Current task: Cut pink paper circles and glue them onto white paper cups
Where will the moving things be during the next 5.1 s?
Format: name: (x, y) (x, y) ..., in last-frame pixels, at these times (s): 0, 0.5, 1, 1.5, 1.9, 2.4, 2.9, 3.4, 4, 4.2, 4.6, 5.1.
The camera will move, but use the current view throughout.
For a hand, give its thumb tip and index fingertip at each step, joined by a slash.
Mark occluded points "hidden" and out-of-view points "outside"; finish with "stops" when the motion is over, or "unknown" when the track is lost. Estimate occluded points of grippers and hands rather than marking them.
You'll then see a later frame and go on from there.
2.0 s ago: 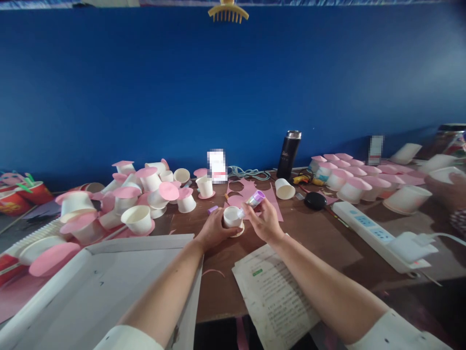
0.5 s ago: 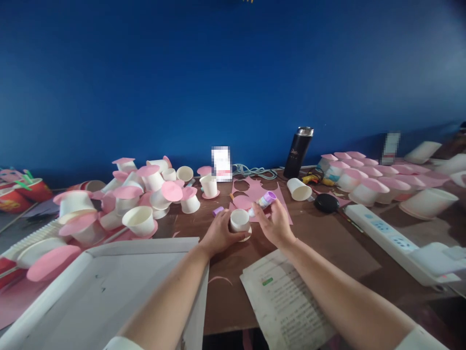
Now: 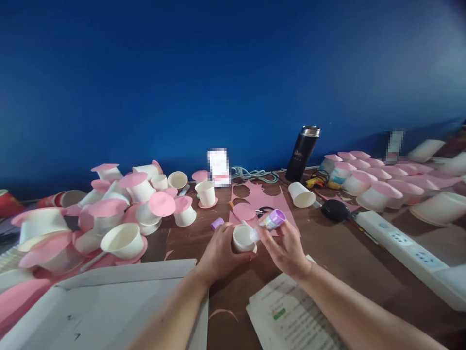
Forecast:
white paper cup with gold pattern: (244, 239) (244, 239) (238, 234) (240, 237) (235, 232) (235, 231) (232, 230) (247, 247) (244, 252) stops
purple glue stick: (269, 223) (272, 213) (276, 215) (268, 224) (258, 238) (262, 223) (278, 211) (284, 205) (274, 211) (272, 218) (272, 228) (267, 228)
purple glue stick cap: (217, 223) (217, 223) (217, 223) (217, 223) (217, 223) (217, 223) (217, 223) (217, 223) (218, 222) (220, 216) (229, 225) (234, 229)
left hand: (254, 253)/(245, 231) (253, 254)/(246, 231) (249, 243)/(239, 229) (251, 244)/(241, 231) (242, 242)/(234, 227) (243, 239)/(232, 226) (243, 236)/(231, 224) (257, 267)/(247, 226) (219, 224)/(220, 219) (223, 219)/(223, 214) (226, 225)/(224, 217) (232, 231)/(231, 219)
right hand: (259, 227)/(261, 225) (262, 216)/(265, 215) (268, 218)/(268, 213) (257, 231)/(258, 222) (246, 244)/(246, 232) (250, 227)/(254, 227) (271, 212)/(272, 211) (279, 203)/(280, 204) (270, 213)/(270, 212) (268, 223)/(268, 212) (264, 238)/(266, 222) (262, 236)/(263, 221)

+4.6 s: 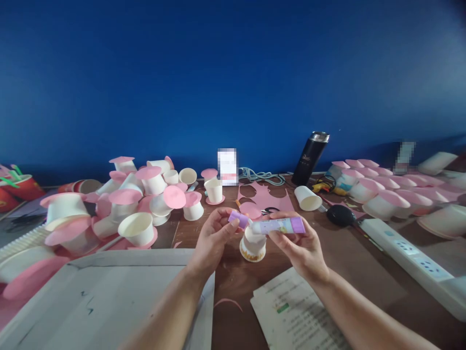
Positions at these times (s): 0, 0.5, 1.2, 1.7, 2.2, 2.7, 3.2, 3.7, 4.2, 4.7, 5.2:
purple glue stick: (280, 226) (275, 225) (274, 228) (274, 228) (288, 205) (288, 222) stops
purple glue stick cap: (238, 220) (243, 224) (246, 227) (247, 227) (270, 203) hidden hidden hidden hidden hidden hidden
pink paper circle: (250, 209) (250, 209) (250, 209) (250, 209) (250, 209) (250, 209) (250, 209) (250, 209) (247, 219) (239, 224) (239, 214)
left hand: (237, 219)/(234, 212) (242, 225)/(241, 215) (249, 231)/(245, 225) (250, 232)/(246, 225) (226, 211)/(230, 205) (221, 218)/(223, 215) (227, 223)/(230, 221) (229, 225)/(233, 222) (223, 208)/(229, 217) (225, 215)/(224, 219) (224, 215)/(223, 213)
right hand: (273, 233)/(275, 219) (270, 232)/(272, 218) (269, 232)/(272, 221) (269, 232)/(271, 224) (291, 201)/(289, 207) (291, 207)/(299, 203) (262, 227)/(254, 223) (264, 228)/(252, 215) (270, 232)/(256, 223) (265, 241)/(249, 235) (272, 231)/(265, 211)

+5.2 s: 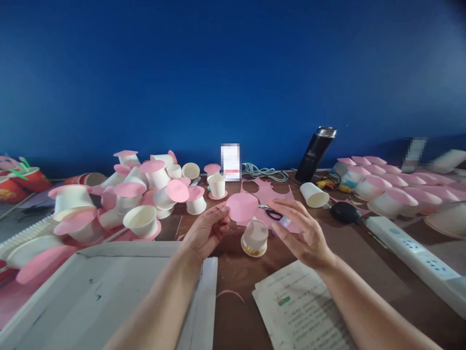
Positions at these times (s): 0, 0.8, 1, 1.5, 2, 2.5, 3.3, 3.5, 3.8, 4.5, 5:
pink paper circle: (242, 208) (245, 215) (245, 219) (247, 225) stops
left hand: (228, 209)/(226, 207) (230, 213)/(227, 212) (230, 214)/(229, 215) (236, 219)/(235, 216) (239, 217)/(238, 216) (239, 217)/(239, 217) (240, 218)/(238, 216) (238, 217)/(237, 216) (234, 211)/(232, 210) (241, 222)/(246, 214) (241, 223)/(247, 215)
right hand: (275, 225)/(269, 205) (258, 236)/(253, 207) (270, 224)/(262, 205) (258, 219)/(256, 210) (257, 219)/(256, 210) (254, 219)/(252, 212) (253, 221)/(251, 218) (254, 220)/(251, 217) (261, 214)/(260, 207) (252, 228)/(245, 213) (250, 228)/(243, 213)

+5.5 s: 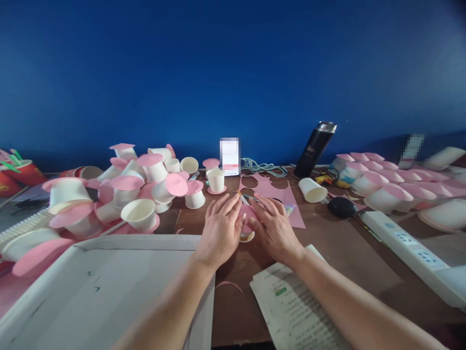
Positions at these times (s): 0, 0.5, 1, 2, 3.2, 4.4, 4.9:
left hand: (243, 216)/(247, 199) (243, 217)/(246, 201) (241, 212)/(239, 194) (216, 181)/(221, 177) (231, 199)/(233, 190) (247, 206)/(242, 187) (232, 201)/(234, 189)
right hand: (251, 219)/(249, 200) (250, 220)/(247, 202) (250, 218)/(250, 198) (268, 207)/(264, 192) (255, 203)/(254, 196) (252, 208)/(253, 196) (254, 201)/(255, 191)

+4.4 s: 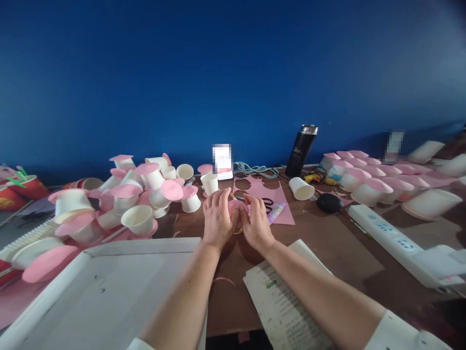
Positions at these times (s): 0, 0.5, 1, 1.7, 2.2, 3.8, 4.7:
white paper cup with gold pattern: (237, 228) (237, 228) (237, 228) (237, 228) (237, 228) (226, 200) (226, 199)
pink paper circle: (235, 208) (236, 210) (237, 209) (234, 208) (234, 206) (217, 191) (219, 189)
left hand: (237, 206)/(232, 189) (224, 203)/(225, 191) (225, 199)/(227, 193) (232, 203)/(235, 202) (231, 204)/(235, 199) (229, 204)/(214, 181) (229, 201)/(218, 183)
right hand: (242, 207)/(242, 196) (244, 201)/(245, 192) (245, 195)/(243, 187) (236, 205)/(232, 198) (237, 207)/(235, 196) unknown

